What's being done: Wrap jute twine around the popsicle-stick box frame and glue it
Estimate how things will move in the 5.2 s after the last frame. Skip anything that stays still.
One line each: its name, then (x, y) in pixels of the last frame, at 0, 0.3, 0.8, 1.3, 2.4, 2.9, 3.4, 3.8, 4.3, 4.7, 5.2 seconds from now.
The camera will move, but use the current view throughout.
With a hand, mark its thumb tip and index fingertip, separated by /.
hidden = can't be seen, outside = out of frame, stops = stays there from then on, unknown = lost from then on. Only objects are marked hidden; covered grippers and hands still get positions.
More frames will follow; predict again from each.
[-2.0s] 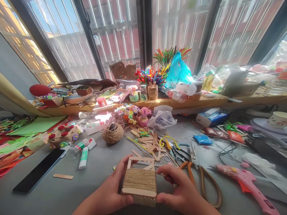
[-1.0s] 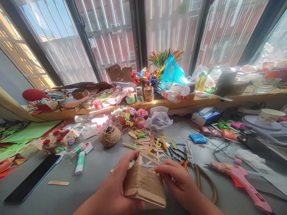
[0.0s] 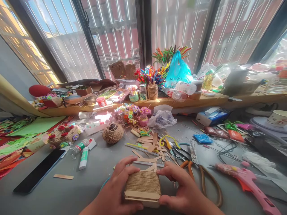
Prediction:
twine-wrapped popsicle-stick box frame: (143, 185) (143, 184) (145, 184) (143, 180) (143, 182) (143, 184) (149, 180) (143, 181) (143, 182) (143, 181) (148, 178)
left hand: (140, 209)/(138, 172) (143, 209)/(143, 166) (150, 214)/(150, 159) (134, 201)/(128, 158) (131, 204)/(129, 171) (144, 209)/(146, 163) (150, 202)/(144, 157) (140, 203)/(133, 173) (139, 200)/(135, 159) (139, 202)/(140, 156) (149, 200)/(146, 153)
right hand: (160, 206)/(157, 175) (159, 208)/(156, 177) (160, 179)/(155, 175) (166, 169)/(159, 171) (163, 176)/(158, 178) (158, 213)/(154, 177) (164, 170)/(157, 169) (164, 174)/(160, 176) (158, 186)/(156, 173) (155, 205)/(154, 172) (162, 173)/(155, 170)

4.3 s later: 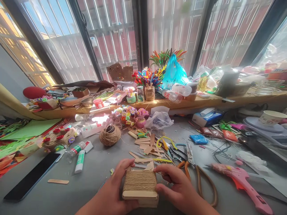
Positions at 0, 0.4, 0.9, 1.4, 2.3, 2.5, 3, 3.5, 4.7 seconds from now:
twine-wrapped popsicle-stick box frame: (140, 184) (140, 183) (145, 180) (140, 187) (143, 185) (144, 184) (141, 187) (137, 188) (140, 192)
left hand: (136, 202)/(133, 161) (136, 204)/(137, 158) (147, 202)/(143, 155) (132, 209)/(127, 163) (149, 212)/(150, 160) (147, 209)/(141, 157) outside/(129, 162) outside/(125, 158) outside/(147, 170)
right hand: (155, 188)/(153, 174) (152, 207)/(151, 174) (159, 174)/(152, 171) (159, 178)/(152, 176) (158, 192)/(152, 175) (158, 178)/(151, 173) (159, 182)/(151, 180) outside/(148, 180) outside/(149, 182)

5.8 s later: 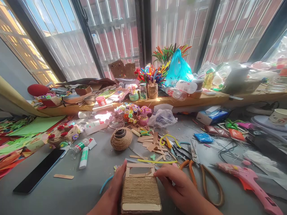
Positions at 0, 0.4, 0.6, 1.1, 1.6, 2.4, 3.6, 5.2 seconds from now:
twine-wrapped popsicle-stick box frame: (141, 189) (140, 188) (139, 187) (141, 186) (144, 189) (142, 191) (144, 189) (147, 185)
ball of jute twine: (122, 139) (122, 139) (122, 139) (122, 139) (122, 139) (122, 139) (131, 128) (113, 128)
left hand: outside/(123, 164) (135, 212)/(128, 161) outside/(128, 157) outside/(148, 161) outside/(132, 164) unknown
right hand: (162, 177)/(154, 180) (156, 207)/(155, 181) outside/(153, 180) (159, 211)/(151, 180) (163, 182)/(152, 180) outside/(157, 184) outside/(157, 183) outside/(155, 175)

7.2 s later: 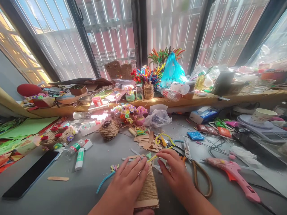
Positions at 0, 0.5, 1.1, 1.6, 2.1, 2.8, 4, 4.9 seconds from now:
pink hot glue gun: (231, 170) (230, 170) (220, 174) (180, 171) (173, 169) (172, 168) (177, 169) (181, 167)
left hand: (150, 211)/(152, 165) (141, 200)/(150, 166) (140, 204)/(151, 167) (140, 204)/(151, 167) (140, 206)/(151, 166) (142, 208)/(150, 167) (141, 206)/(149, 166) (143, 204)/(149, 166)
right hand: (161, 160)/(156, 157) (235, 175)/(242, 176) (218, 183)/(209, 174) (175, 179)/(166, 172) (170, 183)/(157, 175) (167, 180)/(154, 172) (172, 180)/(158, 172) (173, 176)/(162, 170)

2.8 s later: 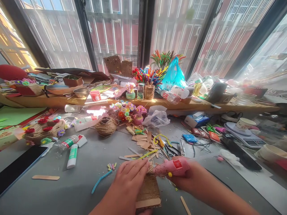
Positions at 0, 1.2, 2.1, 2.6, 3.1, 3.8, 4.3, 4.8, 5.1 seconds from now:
twine-wrapped popsicle-stick box frame: (147, 188) (146, 187) (146, 187) (138, 191) (139, 191) (140, 190) (144, 190) stops
pink hot glue gun: (176, 167) (181, 168) (185, 166) (181, 172) (181, 172) (186, 168) (218, 162) (218, 164) (217, 166)
left hand: (141, 207)/(151, 166) (140, 205)/(150, 166) (142, 203)/(150, 165) (133, 208)/(143, 167) (132, 204)/(143, 167) (137, 203)/(146, 167) (139, 201)/(151, 166) (139, 200)/(151, 166) (141, 200)/(151, 165)
right hand: (168, 179)/(155, 171) (173, 179)/(159, 171) (173, 176)/(163, 169) (165, 181)/(156, 176) (166, 183)/(155, 176) (174, 177)/(164, 168) (208, 158)/(211, 170) unknown

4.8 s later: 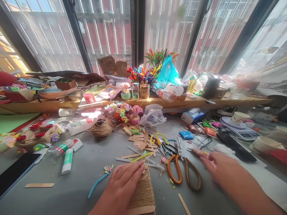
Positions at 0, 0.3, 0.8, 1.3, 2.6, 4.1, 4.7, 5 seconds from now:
left hand: (137, 202)/(146, 166) (138, 201)/(146, 166) (142, 207)/(145, 168) (142, 211)/(136, 182) (145, 212)/(132, 163) outside/(139, 159) (141, 214)/(137, 180) outside/(137, 175)

